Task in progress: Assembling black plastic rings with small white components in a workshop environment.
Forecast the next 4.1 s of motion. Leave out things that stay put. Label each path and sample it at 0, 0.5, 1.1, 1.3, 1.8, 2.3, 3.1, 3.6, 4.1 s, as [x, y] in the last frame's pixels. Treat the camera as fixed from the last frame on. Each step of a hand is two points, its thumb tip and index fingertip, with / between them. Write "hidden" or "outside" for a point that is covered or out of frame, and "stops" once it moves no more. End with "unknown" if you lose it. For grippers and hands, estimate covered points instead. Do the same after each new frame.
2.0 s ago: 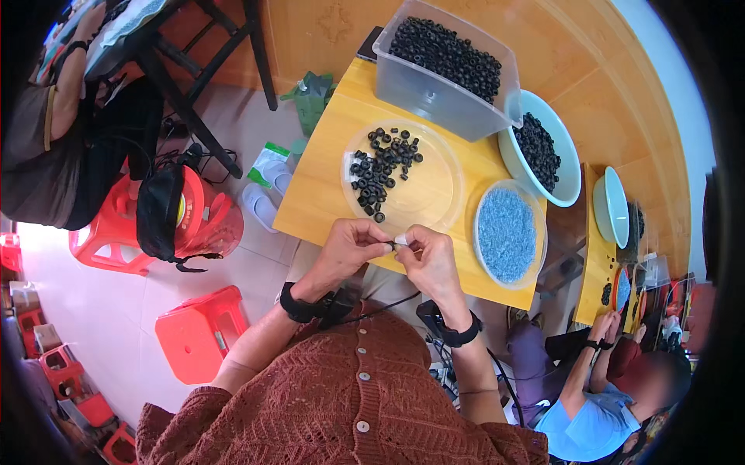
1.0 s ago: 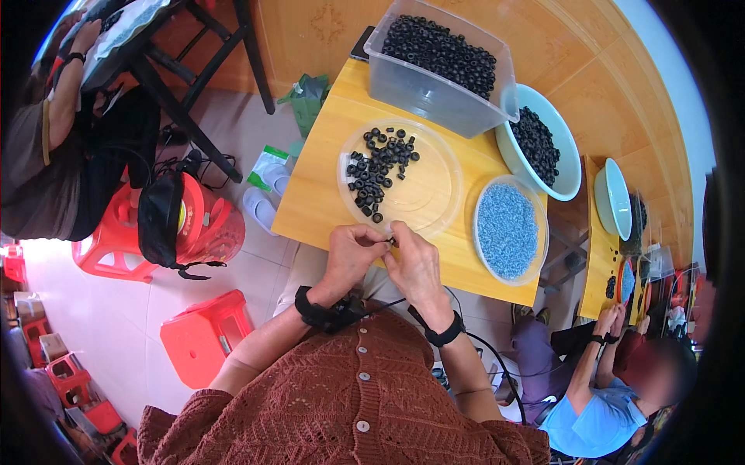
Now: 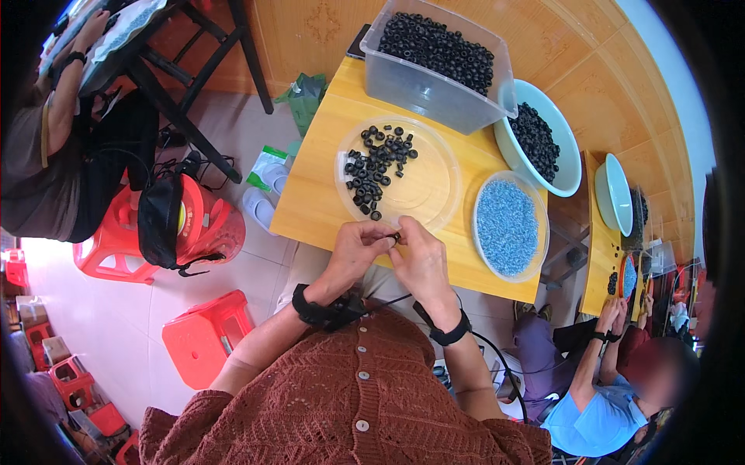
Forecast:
black plastic ring: [396, 236] [393, 241] [397, 246] [398, 256] stops
left hand: [391, 242]/[395, 234] [389, 246]/[393, 236] [391, 248]/[393, 238] [391, 252]/[388, 232] [393, 251]/[403, 239] [393, 246]/[398, 253] stops
right hand: [399, 245]/[399, 221] [404, 244]/[403, 234] [404, 251]/[402, 242] [407, 255]/[399, 239] [396, 270]/[397, 243] [395, 266]/[397, 241] [394, 264]/[397, 254] stops

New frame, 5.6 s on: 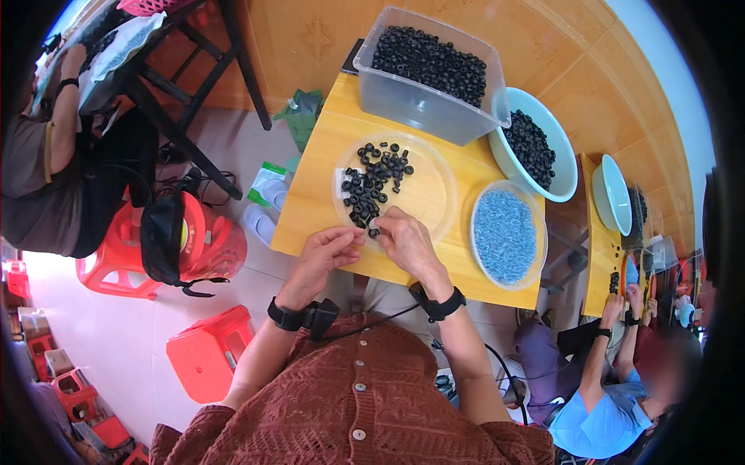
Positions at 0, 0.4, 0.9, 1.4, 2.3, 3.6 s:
black plastic ring: [374, 232] [375, 232] [379, 241] [377, 245] [425, 253] [429, 251]
left hand: [348, 233]/[360, 231] [364, 233]/[367, 225] [371, 238]/[379, 233] [369, 240]/[377, 237] [426, 243]/[430, 245] [432, 240]/[434, 242]
right hand: [383, 237]/[378, 224] [380, 241]/[380, 229] [503, 237]/[508, 230] [500, 227]/[502, 215] [510, 226]/[512, 212] [442, 239]/[443, 212]

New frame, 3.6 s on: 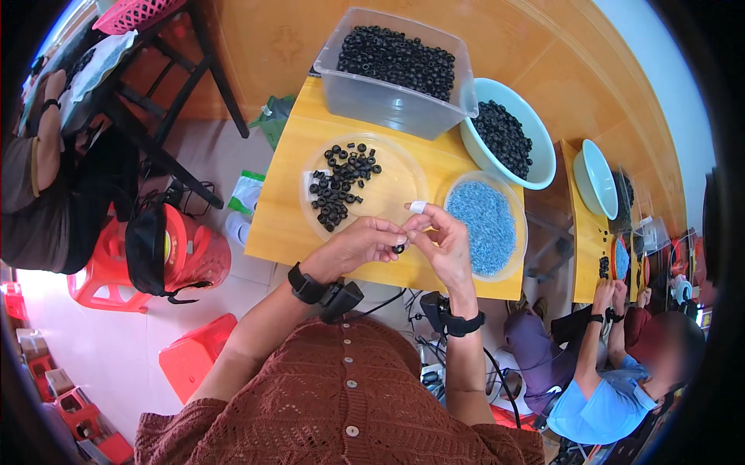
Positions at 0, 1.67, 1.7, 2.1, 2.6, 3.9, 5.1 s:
black plastic ring: [398, 248] [365, 250] [365, 251] [371, 249] [373, 256] [330, 238] [350, 241]
small black plastic insert: hidden hidden hidden hidden hidden [369, 199] [358, 238]
tiny metal spring: [404, 230] [394, 238] [392, 239] [386, 249] [377, 256] hidden hidden
left hand: [402, 236]/[405, 238] [363, 243]/[373, 243] [363, 242]/[372, 243] [365, 245]/[375, 239] [370, 260]/[378, 249] [320, 240]/[327, 229] [342, 243]/[346, 231]
right hand: [411, 234]/[411, 207] [403, 248]/[399, 238] [402, 248]/[398, 237] [393, 252]/[388, 232] [384, 264]/[379, 243] [374, 206]/[376, 200] [361, 243]/[358, 234]

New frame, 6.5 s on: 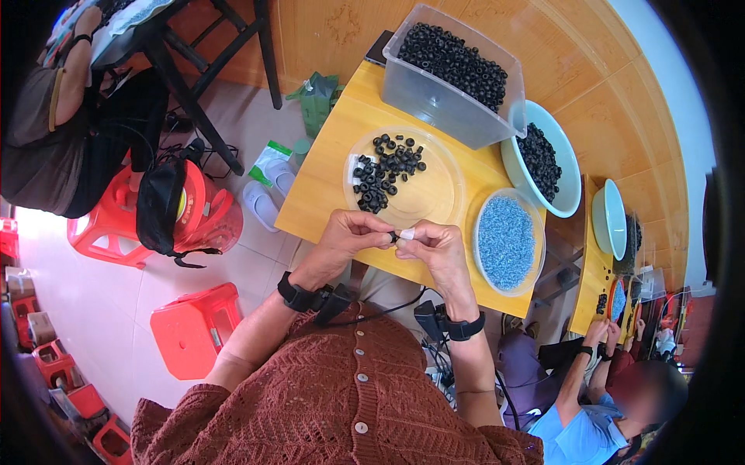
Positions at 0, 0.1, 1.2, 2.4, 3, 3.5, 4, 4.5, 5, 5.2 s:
left hand: [386, 239]/[391, 230] [387, 237]/[393, 229] [388, 236]/[394, 227] [391, 247]/[394, 236] [394, 244]/[398, 236] [397, 238]/[398, 233] [394, 231]/[396, 230] [355, 213]/[361, 208] [353, 216]/[359, 212] [353, 217]/[359, 214]
right hand: [401, 243]/[399, 238] [402, 241]/[400, 237] [416, 237]/[416, 227] [408, 242]/[410, 244] [407, 243]/[407, 245] [400, 245]/[409, 223] [399, 239]/[402, 221] [538, 178]/[546, 163] [405, 201]/[405, 192] [396, 200]/[398, 188]

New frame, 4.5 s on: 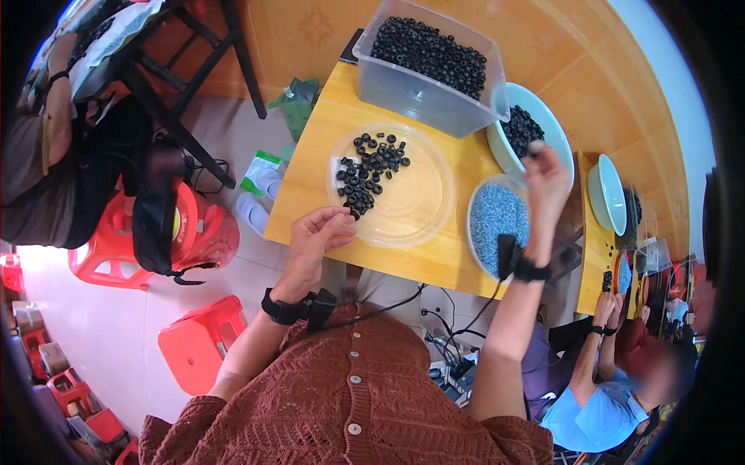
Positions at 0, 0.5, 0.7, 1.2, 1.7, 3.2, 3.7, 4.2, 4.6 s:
black plastic ring: [377, 189] [377, 189] [377, 191] [387, 209] [379, 222] [391, 233] [453, 233] hidden hidden
left hand: [341, 216]/[347, 211] [340, 219]/[346, 215] [340, 221]/[346, 216] [357, 219]/[363, 214] [370, 223]/[374, 215] [379, 231]/[384, 226] [447, 223]/[451, 225] [476, 230]/[478, 230] [474, 227]/[477, 228]
right hand: [526, 162]/[533, 145] [392, 199]/[391, 190] [383, 198]/[384, 187] [388, 220]/[391, 209] [434, 232]/[440, 222] [503, 228]/[499, 219] [496, 228]/[493, 219] [484, 230]/[482, 221] [475, 234]/[478, 222]

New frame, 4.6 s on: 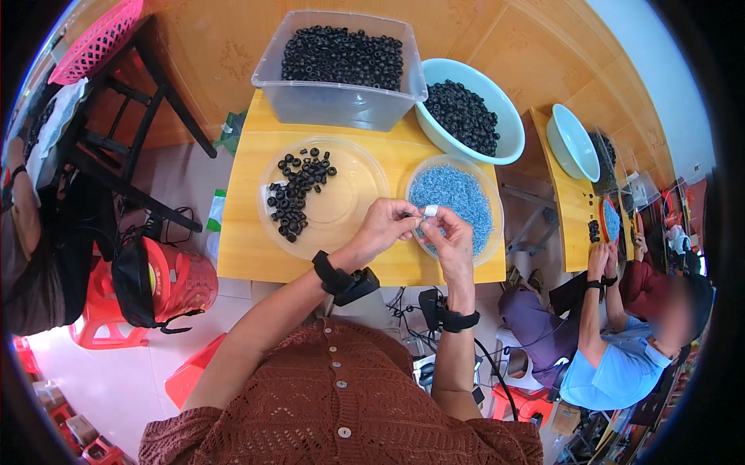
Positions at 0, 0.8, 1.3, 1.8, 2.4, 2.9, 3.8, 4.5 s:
tiny metal spring: [423, 215] [426, 214] [423, 218] [424, 222] [429, 223] [427, 223] [355, 256] [350, 254]
left hand: [419, 219]/[424, 218] [425, 226]/[429, 233] [423, 220]/[428, 224] [420, 221]/[424, 224] [422, 224]/[426, 222] [424, 224]/[428, 226] [350, 256]/[354, 260] [330, 270]/[340, 261]
right hand: [422, 225]/[423, 212] [428, 223]/[427, 214] [429, 227]/[431, 218] [426, 227]/[428, 221] [430, 226]/[434, 221] [449, 216]/[456, 208] [359, 266]/[355, 250] [359, 255]/[360, 249]

